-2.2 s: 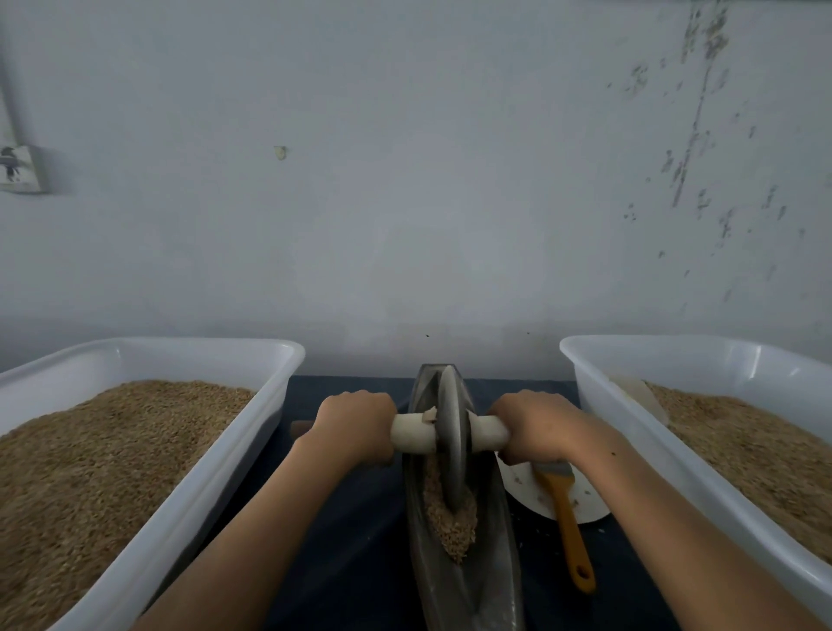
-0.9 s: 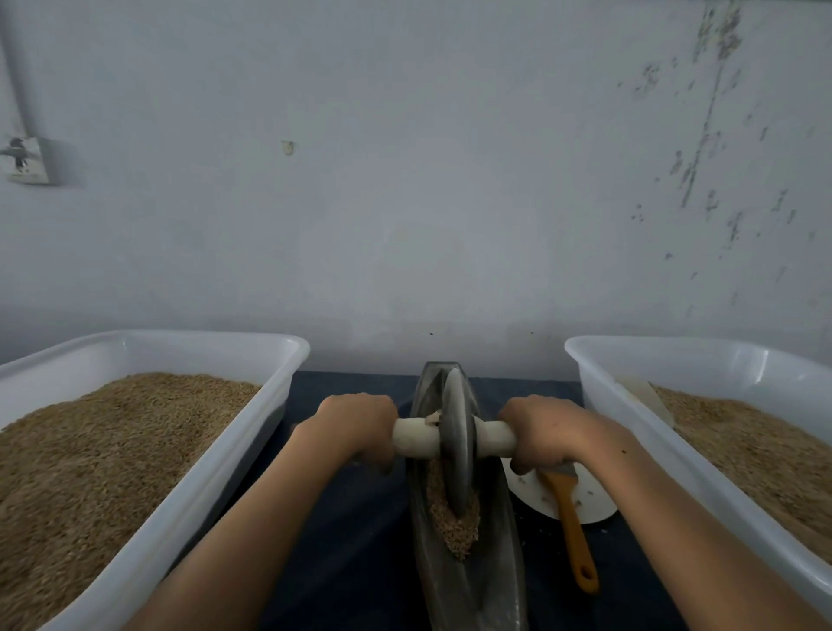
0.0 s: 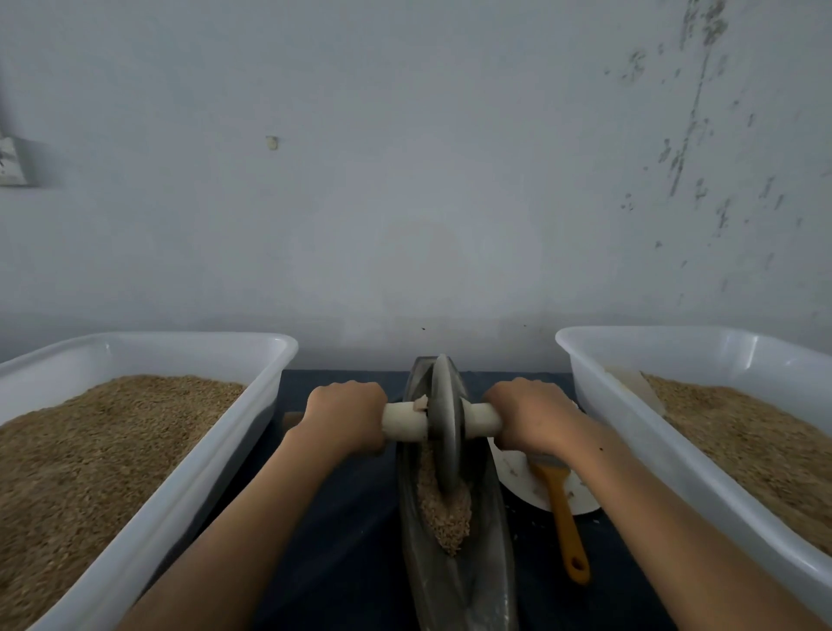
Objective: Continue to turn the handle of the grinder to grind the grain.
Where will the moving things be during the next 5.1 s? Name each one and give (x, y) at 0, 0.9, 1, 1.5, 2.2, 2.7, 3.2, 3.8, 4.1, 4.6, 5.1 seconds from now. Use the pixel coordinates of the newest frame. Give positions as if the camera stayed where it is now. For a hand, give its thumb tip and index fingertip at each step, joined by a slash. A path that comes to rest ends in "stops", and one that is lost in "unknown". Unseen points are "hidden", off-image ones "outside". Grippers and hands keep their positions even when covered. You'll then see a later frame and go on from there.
left hand: (378, 435)/(374, 407) (379, 419)/(379, 396) (375, 439)/(375, 409) (382, 412)/(381, 394) (377, 411)/(379, 395) (379, 440)/(375, 413) (377, 453)/(373, 419) (377, 449)/(374, 416) (379, 433)/(376, 407) (374, 461)/(371, 428) (380, 423)/(377, 400)
right hand: (494, 429)/(487, 416) (492, 418)/(482, 406) (499, 435)/(486, 417) (491, 412)/(483, 403) (489, 411)/(480, 402) (496, 444)/(488, 422) (500, 452)/(490, 427) (500, 447)/(490, 424) (494, 437)/(491, 416) (504, 461)/(492, 432) (493, 426)/(486, 409)

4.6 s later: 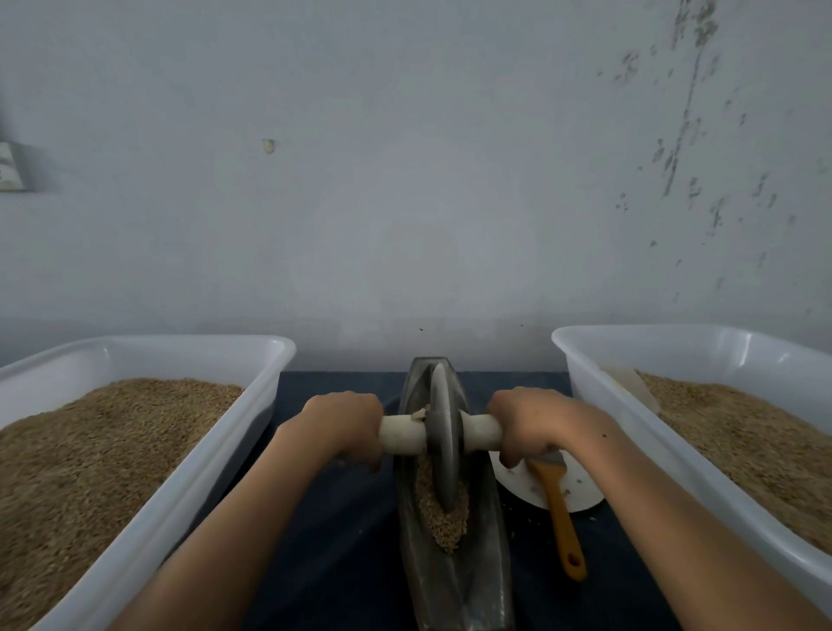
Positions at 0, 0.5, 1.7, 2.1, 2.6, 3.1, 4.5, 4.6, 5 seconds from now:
metal grinding wheel with axle handle: (445, 433) (443, 415) (443, 413) (444, 430) (444, 420) (443, 410) (442, 411) (442, 415) (442, 422)
left hand: (373, 461)/(369, 428) (378, 423)/(375, 400) (379, 414)/(377, 397) (376, 455)/(373, 423) (377, 438)/(375, 408) (380, 410)/(379, 392) (383, 410)/(380, 393) (381, 419)/(377, 397) (376, 436)/(373, 411)
right hand: (501, 459)/(489, 431) (490, 425)/(483, 409) (488, 418)/(484, 410) (498, 456)/(489, 429) (494, 438)/(485, 417) (486, 416)/(479, 403) (486, 410)/(480, 404) (489, 418)/(481, 408) (492, 435)/(487, 420)

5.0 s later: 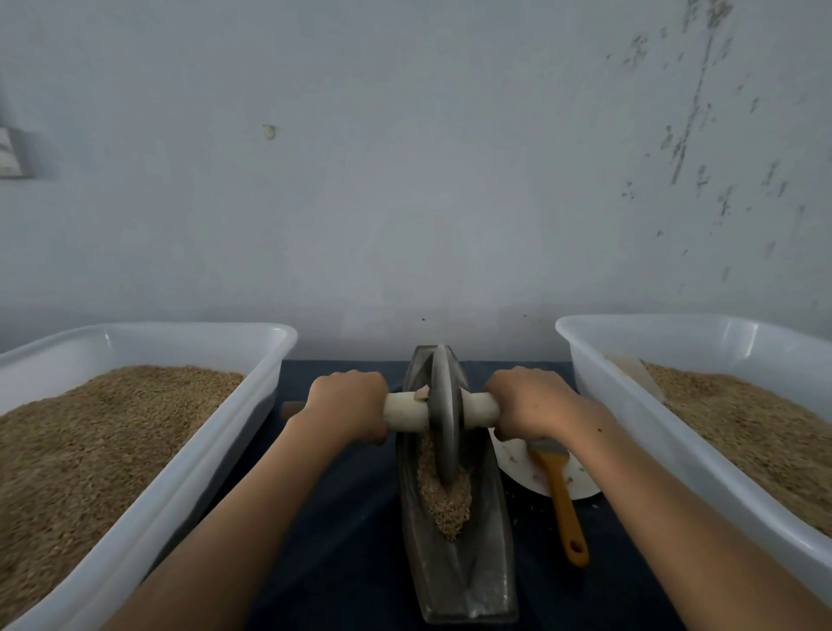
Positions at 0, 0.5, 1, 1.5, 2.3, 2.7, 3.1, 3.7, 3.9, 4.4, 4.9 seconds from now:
left hand: (378, 423)/(375, 399) (379, 437)/(383, 408) (389, 407)/(390, 387) (379, 428)/(375, 398) (400, 430)/(398, 398) (370, 450)/(381, 431) (387, 413)/(385, 391) (384, 423)/(381, 401) (385, 420)/(380, 400) (390, 403)/(384, 385) (377, 450)/(377, 422)
right hand: (495, 424)/(489, 408) (500, 439)/(489, 411) (489, 404)/(482, 396) (496, 428)/(489, 407) (491, 406)/(484, 395) (503, 447)/(493, 419) (490, 405)/(483, 391) (491, 410)/(484, 396) (488, 405)/(480, 391) (491, 409)/(484, 395) (503, 447)/(492, 420)

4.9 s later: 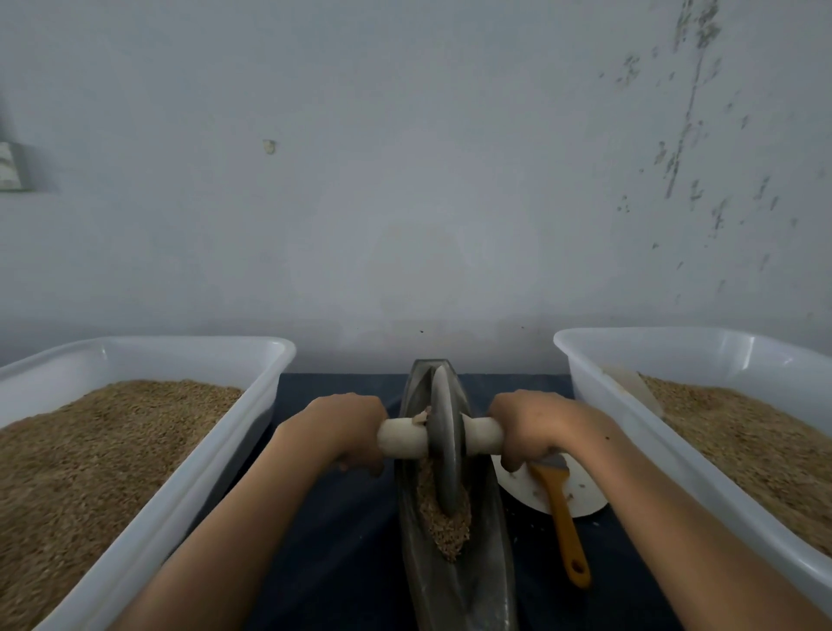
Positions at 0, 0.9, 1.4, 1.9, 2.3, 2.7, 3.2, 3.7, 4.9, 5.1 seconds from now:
metal grinding wheel with axle handle: (446, 436) (444, 422) (445, 436) (444, 416) (443, 429) (445, 428) (444, 411) (445, 429) stops
left hand: (376, 466)/(375, 438) (380, 432)/(379, 406) (374, 468)/(377, 434) (375, 424)/(377, 400) (371, 442)/(372, 413) (367, 448)/(370, 410) (373, 411)/(377, 393) (366, 451)/(366, 415) (370, 459)/(370, 421) (371, 450)/(371, 416)
right hand: (503, 463)/(491, 435) (496, 432)/(486, 416) (505, 462)/(492, 437) (493, 418)/(483, 408) (498, 446)/(491, 425) (498, 441)/(487, 422) (491, 414)/(482, 405) (497, 445)/(487, 424) (500, 447)/(489, 425) (497, 439)/(487, 419)

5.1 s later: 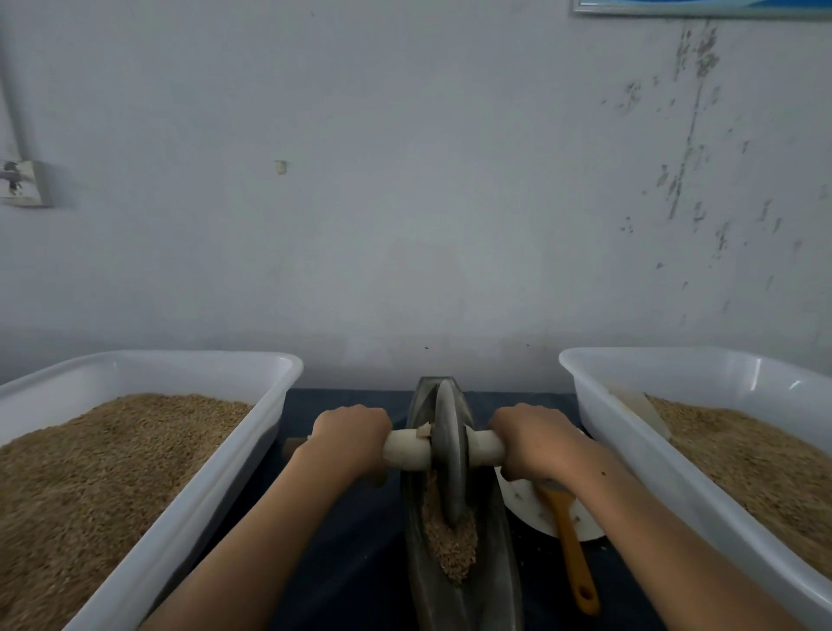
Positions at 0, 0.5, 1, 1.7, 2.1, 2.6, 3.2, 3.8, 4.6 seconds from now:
metal grinding wheel with axle handle: (450, 448) (450, 452) (450, 429) (447, 432) (451, 450) (448, 447) (447, 433) stops
left hand: (376, 468)/(376, 433) (375, 480)/(375, 445) (387, 427)/(387, 408) (394, 435)/(391, 415) (386, 474)/(385, 443) (385, 466)/(384, 442) (391, 436)/(391, 416) (393, 430)/(392, 409) (391, 440)/(391, 416)
right hand: (503, 459)/(492, 438) (507, 473)/(493, 448) (492, 425)/(486, 419) (492, 428)/(485, 420) (503, 472)/(493, 449) (501, 457)/(491, 439) (494, 435)/(486, 422) (491, 426)/(485, 418) (496, 439)/(489, 430)

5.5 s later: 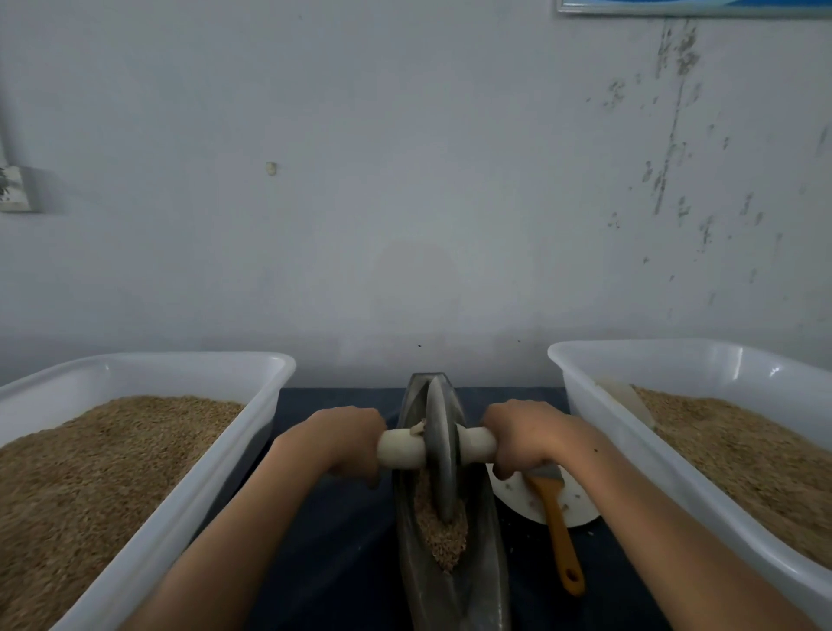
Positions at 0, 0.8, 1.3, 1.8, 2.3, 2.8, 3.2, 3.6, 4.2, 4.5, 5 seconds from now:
metal grinding wheel with axle handle: (442, 446) (442, 443) (439, 437) (440, 423) (441, 439) (442, 448) (441, 425) (443, 443) (444, 446) (443, 430) (443, 444)
left hand: (375, 480)/(377, 449) (376, 470)/(376, 439) (380, 454)/(380, 427) (385, 421)/(383, 403) (377, 455)/(376, 428) (376, 478)/(378, 446) (385, 426)/(385, 408) (378, 467)/(374, 439) (378, 476)/(376, 451) (384, 437)/(379, 416) (378, 472)/(378, 442)
right hand: (496, 469)/(486, 446) (493, 463)/(483, 439) (491, 454)/(484, 436) (483, 419)/(478, 417) (488, 454)/(482, 433) (494, 466)/(486, 443) (485, 423)/(480, 420) (492, 461)/(483, 438) (495, 468)/(483, 442) (486, 436)/(475, 422) (496, 466)/(484, 442)

